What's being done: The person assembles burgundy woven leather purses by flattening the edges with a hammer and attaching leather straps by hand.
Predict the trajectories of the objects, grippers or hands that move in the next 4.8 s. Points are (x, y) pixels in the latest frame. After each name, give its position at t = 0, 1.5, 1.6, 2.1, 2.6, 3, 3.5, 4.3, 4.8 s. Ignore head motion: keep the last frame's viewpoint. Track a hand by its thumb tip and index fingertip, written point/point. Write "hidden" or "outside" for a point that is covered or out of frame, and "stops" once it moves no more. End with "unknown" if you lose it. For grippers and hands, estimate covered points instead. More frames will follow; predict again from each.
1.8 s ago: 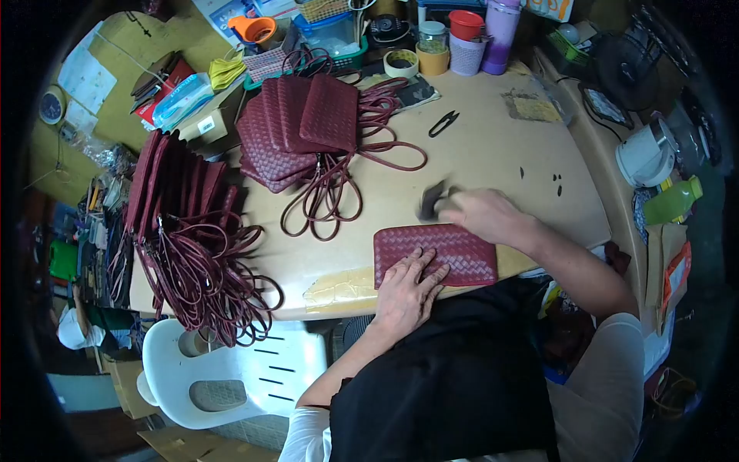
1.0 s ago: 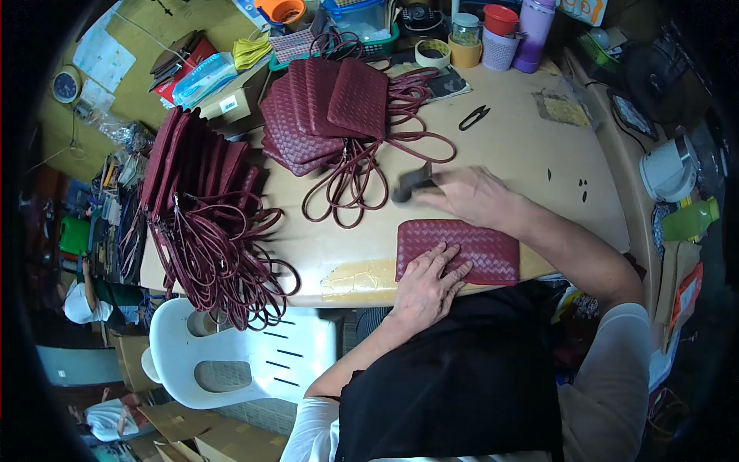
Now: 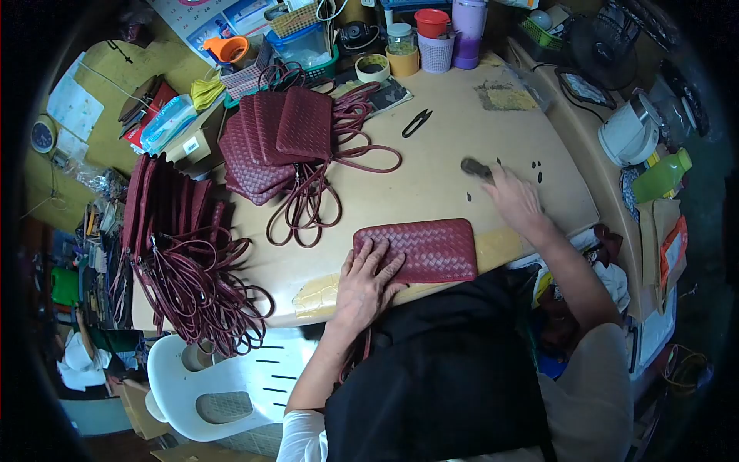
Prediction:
wooden-handled hammer: (487, 174) (454, 163) stops
burgundy woven leather purse: (415, 252) (394, 218) (377, 242) (77, 186) (139, 195) stops
burgundy woven leather purse: (305, 122) (305, 122) (305, 122) (305, 122) (305, 122) (303, 125) (375, 180) (386, 263) (391, 262)
left hand: (401, 282)/(398, 256) (394, 292)/(404, 251) (402, 284)/(400, 260) (90, 220)/(79, 201) (157, 230)/(134, 223) (286, 152)/(264, 143) (345, 232)/(352, 220) (312, 261)/(315, 253) (304, 271)/(313, 261)
right hand: (481, 185)/(493, 173) (438, 216)/(435, 221) (413, 234)/(412, 236) (425, 243)/(427, 242) (494, 182)/(495, 166) (478, 170)/(479, 153) (496, 166)/(500, 157) (418, 220)/(418, 216) (444, 226)/(442, 215)

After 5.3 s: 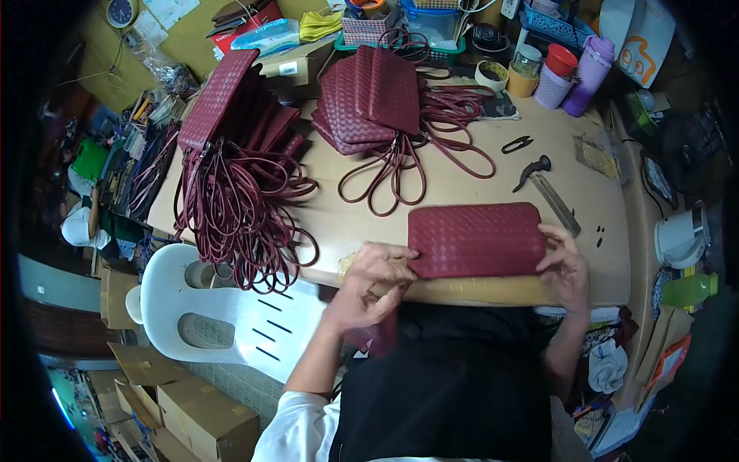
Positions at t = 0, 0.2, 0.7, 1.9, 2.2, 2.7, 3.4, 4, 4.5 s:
burgundy woven leather purse: (476, 240) (463, 246) (467, 261) (462, 286) (468, 288) (470, 292) (469, 299) (460, 303) (460, 301)
left hand: (391, 279)/(410, 278) (381, 262)/(384, 245) (408, 240)/(408, 234) (439, 248)/(434, 249) (443, 255)/(441, 257) (446, 262)/(443, 260) (437, 261)/(442, 257) (430, 245)/(438, 265) (448, 267)/(439, 268)
right hand: (544, 266)/(551, 250) (535, 247)/(541, 230) (507, 240)/(519, 223) (451, 240)/(457, 250) (464, 243)/(469, 250) (464, 246)/(467, 252) (466, 266)/(460, 266) (463, 269)/(459, 268) (457, 270)/(459, 267)

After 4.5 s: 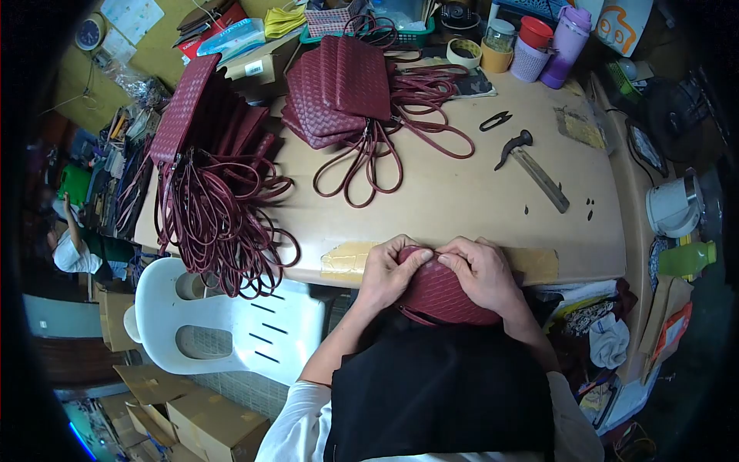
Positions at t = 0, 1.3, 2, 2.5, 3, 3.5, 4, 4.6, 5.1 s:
burgundy woven leather purse: (447, 289) (477, 257) (447, 229) stops
left hand: (431, 254)/(422, 256) (431, 301)/(442, 232) (406, 251)/(406, 238) (384, 256)/(406, 225) (399, 251)/(411, 228) (404, 253)/(399, 237) (398, 256)/(404, 235) (401, 250)/(402, 230) (398, 250)/(400, 230)
right hand: (441, 257)/(443, 253) (537, 254)/(542, 209) (492, 246)/(495, 244) (495, 236)/(496, 236) (420, 250)/(428, 237) (417, 236)/(429, 238) (416, 241)/(426, 241) (404, 240)/(411, 236) (431, 251)/(427, 246)

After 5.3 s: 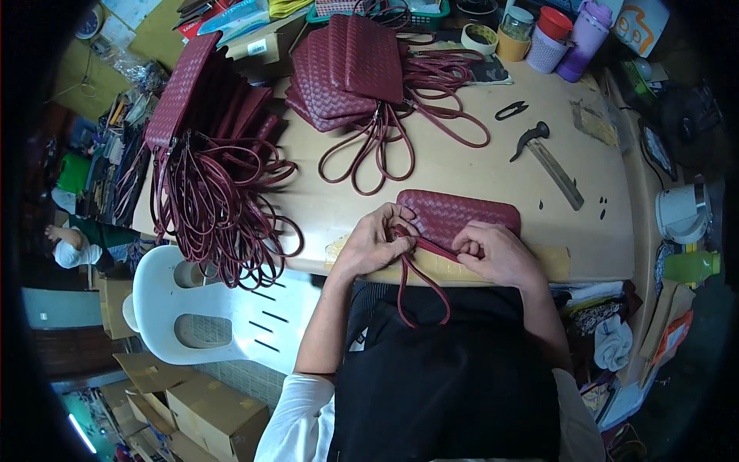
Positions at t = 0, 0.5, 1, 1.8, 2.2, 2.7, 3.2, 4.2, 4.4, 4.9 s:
burgundy woven leather purse: (457, 223) (460, 227) (464, 213) (466, 193) (475, 202) (452, 236) (456, 224) (464, 229) stops
left hand: (409, 242)/(411, 220) (407, 240)/(410, 218) (400, 227)/(395, 193) (464, 223)/(437, 190) (451, 226)/(454, 194) (428, 301)/(461, 253) (418, 245)/(412, 235) (419, 239)/(409, 215) stops
right hand: (462, 257)/(460, 248) (501, 265)/(503, 251) (510, 271)/(507, 251) (472, 272)/(472, 259) (457, 299)/(447, 286) (476, 266)/(480, 236) (498, 246)/(503, 243) (412, 232)/(429, 232) (411, 234)/(428, 234) (435, 233)/(447, 231)

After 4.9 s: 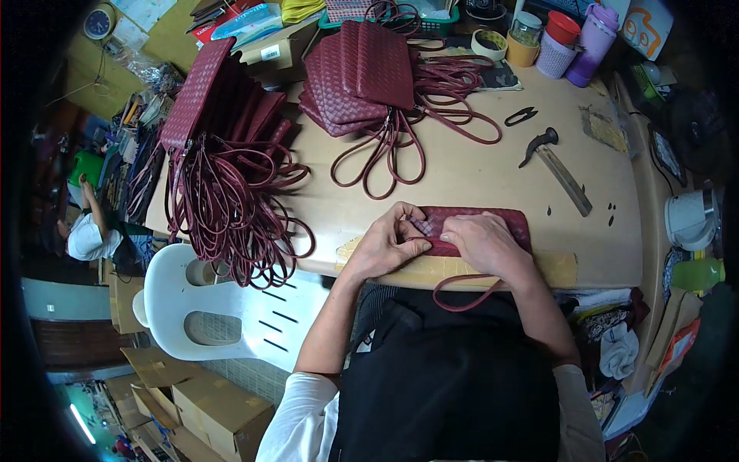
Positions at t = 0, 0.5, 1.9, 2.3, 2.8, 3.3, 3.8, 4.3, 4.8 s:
wooden-handled hammer: (559, 172) (559, 172) (555, 173) (551, 224) (573, 214) (444, 179) (442, 183) (543, 164) (558, 164)
burgundy woven leather purse: (470, 232) (473, 231) (479, 247) (479, 246) (477, 248) (468, 249) (471, 247) (476, 251) (482, 190)
left hand: (430, 245)/(421, 219) (428, 242)/(421, 222) (480, 287)/(495, 253) (480, 285)/(495, 252) (477, 285)/(483, 262) (477, 286)/(478, 266) (477, 285)/(479, 266) (447, 231)/(425, 188) (435, 259)/(434, 174)
right hand: (444, 237)/(455, 236) (488, 250)/(496, 248) (558, 190)/(558, 180) (553, 239)/(562, 234) (566, 231)/(574, 224) (450, 196)/(466, 177) (458, 200)/(470, 180) (540, 181)/(551, 159) (516, 153)/(501, 165)

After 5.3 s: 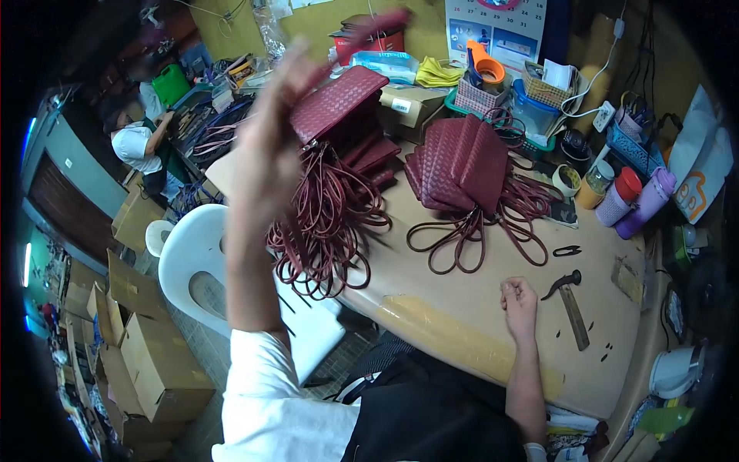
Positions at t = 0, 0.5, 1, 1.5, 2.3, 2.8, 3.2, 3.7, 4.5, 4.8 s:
burgundy woven leather purse: (352, 44) (336, 100) (327, 100) stops
burgundy woven leather purse: (483, 169) (483, 169) (483, 169) (483, 165) (495, 322) (477, 345) (470, 353) (493, 341) (497, 343) (483, 362)
left hand: (294, 120)/(306, 46) (333, 145)/(355, 98) (315, 140)/(332, 100) (483, 183)/(474, 155) (482, 316)/(484, 314) (501, 311)/(501, 308) (479, 335)/(469, 324) (466, 313)/(466, 315) (481, 313)/(482, 315) (491, 337)/(488, 334)
right hand: (507, 283)/(503, 286) (567, 303)/(575, 294) (575, 303)/(586, 296) (575, 299)/(586, 292) (554, 310)/(560, 292) (519, 337)/(517, 324) (534, 330)/(523, 335) (552, 345)/(547, 340) (506, 322)/(512, 325) (496, 324)/(498, 336)

